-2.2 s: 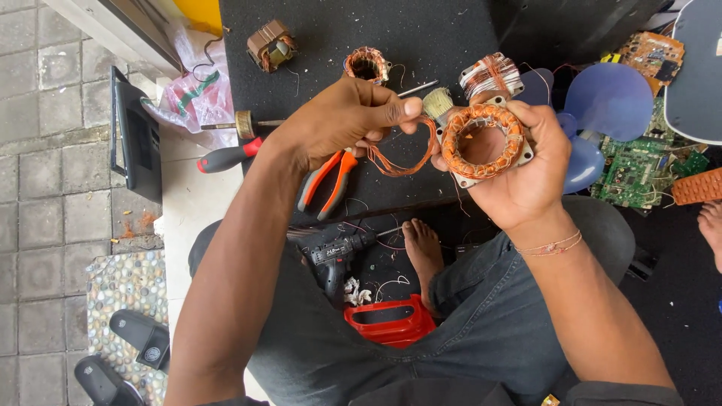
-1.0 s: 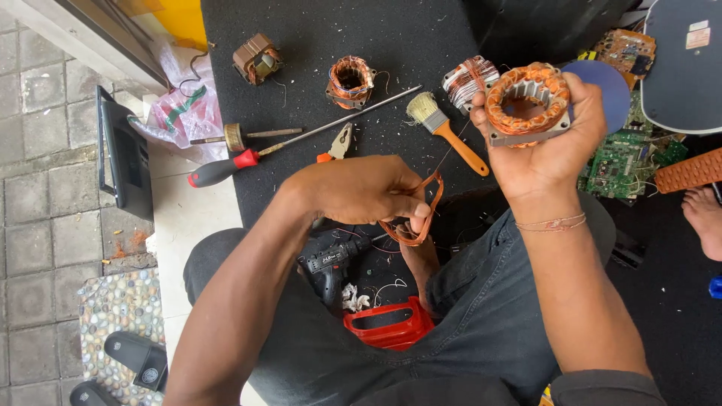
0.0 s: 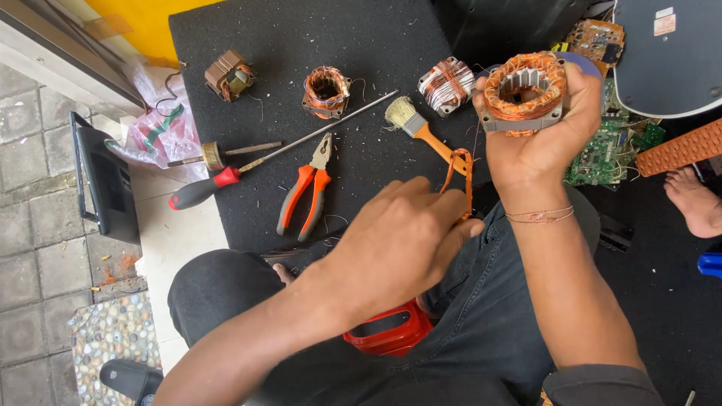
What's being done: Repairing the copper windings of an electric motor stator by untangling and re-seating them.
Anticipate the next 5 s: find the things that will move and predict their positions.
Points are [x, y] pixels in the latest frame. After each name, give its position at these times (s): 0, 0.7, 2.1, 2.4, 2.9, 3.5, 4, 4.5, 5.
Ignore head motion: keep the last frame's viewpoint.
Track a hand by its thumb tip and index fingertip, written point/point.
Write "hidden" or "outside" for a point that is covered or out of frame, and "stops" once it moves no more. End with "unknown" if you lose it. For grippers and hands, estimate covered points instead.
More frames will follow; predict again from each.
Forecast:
motor stator with orange copper windings: [523, 95] [429, 129] [368, 204] [371, 210] [373, 213] [424, 155] [469, 119] [482, 110] [490, 104]
loose loop of bundled copper wire: [457, 184] [430, 176] [364, 149] [383, 142] [349, 133] [334, 126] [381, 169] [393, 148] [399, 127]
left hand: [476, 229]/[454, 225] [472, 221]/[460, 197] [367, 106]/[368, 81] [395, 122]/[397, 76] [345, 98]/[357, 76] [336, 86]/[342, 106] [386, 163]/[382, 178] [394, 137]/[377, 145] [384, 95]/[374, 128]
right hand: [570, 70]/[531, 68] [440, 107]/[431, 98] [357, 197]/[341, 160] [360, 195]/[353, 180] [367, 203]/[343, 193] [449, 119]/[394, 137] [502, 87]/[473, 103] [513, 77]/[490, 91] [524, 75]/[494, 82]

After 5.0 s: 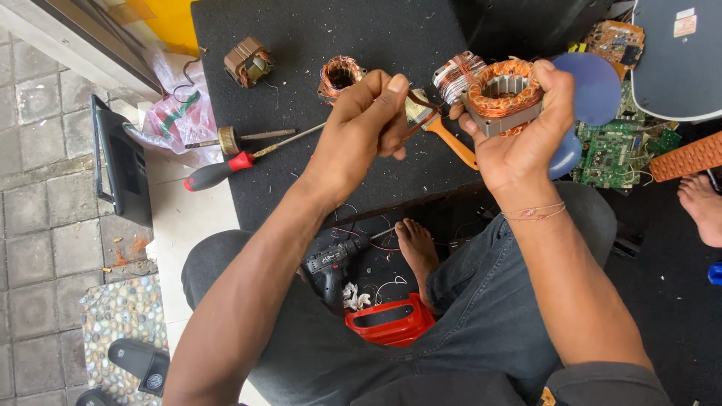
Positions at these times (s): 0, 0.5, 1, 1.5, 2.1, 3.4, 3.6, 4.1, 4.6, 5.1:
motor stator with orange copper windings: [507, 97] [528, 84] [534, 84] [492, 93] [404, 178] [418, 177] [418, 178] [408, 181] [413, 172] [410, 173]
loose loop of bundled copper wire: [415, 116] [397, 147] [430, 222] [478, 189] [411, 135] [418, 131] [421, 132] [397, 131] [386, 137] [393, 129]
left hand: [402, 83]/[390, 117] [388, 88]/[390, 129] [456, 181]/[438, 216] [492, 231]/[473, 222] [405, 141]/[396, 159] [417, 118]/[412, 120] [415, 133]/[401, 148] [399, 106]/[383, 112] [393, 108]/[381, 122] [395, 122]/[391, 128]
right hand: [542, 69]/[512, 76] [568, 54]/[514, 59] [583, 61]/[543, 61] [521, 64]/[511, 75] [412, 132]/[422, 146] [420, 142]/[395, 145] [421, 143]/[404, 153] [409, 155]/[386, 151] [421, 143]/[407, 131] [415, 144]/[397, 140]

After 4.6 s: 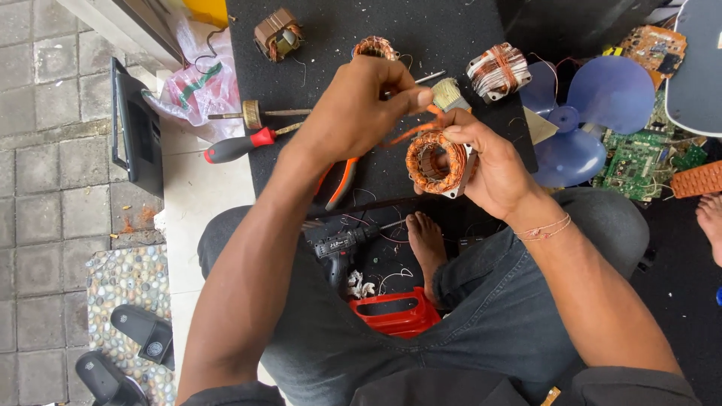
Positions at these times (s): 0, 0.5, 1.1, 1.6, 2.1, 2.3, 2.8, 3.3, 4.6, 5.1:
motor stator with orange copper windings: [439, 162] [436, 164] [424, 156] [416, 161] [435, 153] stops
loose loop of bundled copper wire: [417, 124] [425, 116] [422, 109] [410, 117] [407, 111] [413, 114] [414, 119] [416, 113] [435, 89] [431, 90]
left hand: [429, 94]/[414, 108] [428, 109]/[424, 115] [416, 98]/[416, 101] [404, 107]/[398, 111] [403, 98]/[396, 102] [413, 100]/[399, 103] [418, 96]/[408, 102] [400, 66]/[400, 99] [424, 68]/[405, 73] [415, 73]/[400, 80]
right hand: [450, 134]/[437, 121] [445, 134]/[427, 128] [429, 128]/[414, 128] [427, 120]/[442, 148] [445, 104]/[472, 143] [445, 108]/[456, 146] [450, 108]/[447, 100] [438, 105]/[429, 107] [447, 105]/[447, 104] [443, 109]/[448, 109]

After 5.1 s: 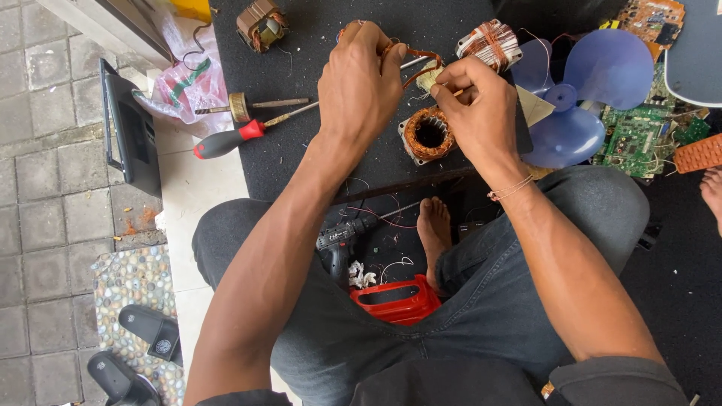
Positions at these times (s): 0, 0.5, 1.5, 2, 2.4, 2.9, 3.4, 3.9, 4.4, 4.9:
loose loop of bundled copper wire: [417, 68] [419, 74] [413, 74] [413, 72] [416, 74] [416, 75] [431, 70] [436, 73] [434, 72] [430, 79]
left hand: [399, 50]/[385, 59] [400, 50]/[385, 71] [398, 56]/[386, 73] [394, 49]/[379, 71] [397, 53]/[383, 71] [397, 50]/[384, 68] [411, 51]/[408, 55] [429, 71]/[419, 80] [430, 77]/[428, 87] [418, 75]/[424, 83]
right hand: [431, 87]/[436, 87] [437, 83]/[439, 81] [427, 82]/[429, 78] [447, 76]/[444, 67] [434, 80]/[431, 71] [432, 81]/[433, 75] [445, 67]/[441, 72] [447, 69]/[436, 63] [443, 74]/[434, 64] [433, 78]/[424, 76]

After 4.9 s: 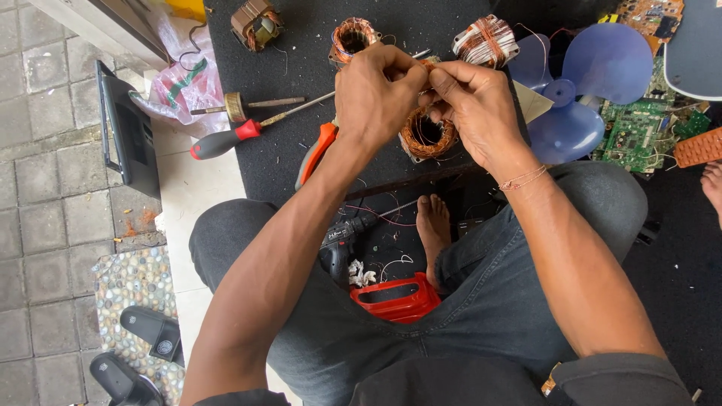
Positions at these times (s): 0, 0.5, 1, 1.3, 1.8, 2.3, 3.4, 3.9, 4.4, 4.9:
loose loop of bundled copper wire: [426, 77] [427, 78] [421, 82] [422, 84] [426, 80] [413, 91] hidden [314, 77] stops
left hand: [414, 73]/[420, 81] [421, 71]/[417, 68] [416, 63]/[407, 68] [426, 75]/[414, 76] [418, 99]/[408, 100] [418, 63]/[410, 94] [307, 24]/[293, 26] [422, 131]/[387, 124] [417, 130]/[394, 127] [399, 126]/[397, 140]
right hand: [429, 76]/[420, 74] [435, 72]/[423, 74] [425, 77]/[418, 76] [429, 75]/[417, 80] [435, 72]/[423, 73] [431, 71]/[421, 68] [426, 101]/[427, 64] [436, 94]/[433, 66] [433, 95]/[439, 84] [440, 124]/[442, 103]

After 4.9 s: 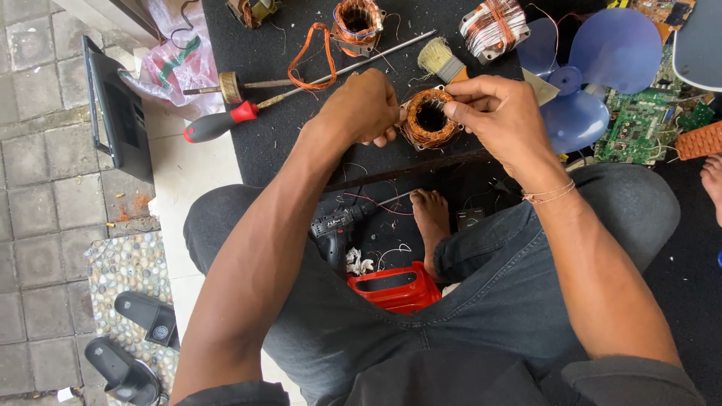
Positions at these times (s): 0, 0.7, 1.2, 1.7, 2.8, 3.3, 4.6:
thin copper wire strand: hidden hidden [433, 80] [432, 93] hidden [289, 99] [289, 99]
left hand: [401, 113]/[398, 128] [409, 90]/[405, 97] [408, 91]/[406, 96] [427, 79]/[419, 95] [309, 108]/[278, 35] [396, 91]/[405, 93] [392, 125]/[388, 128]
right hand: [443, 112]/[445, 90] [442, 100]/[444, 75] [450, 95]/[453, 87] [445, 99]/[439, 94] [412, 139]/[426, 89] [410, 144]/[427, 86] [412, 151]/[435, 79]

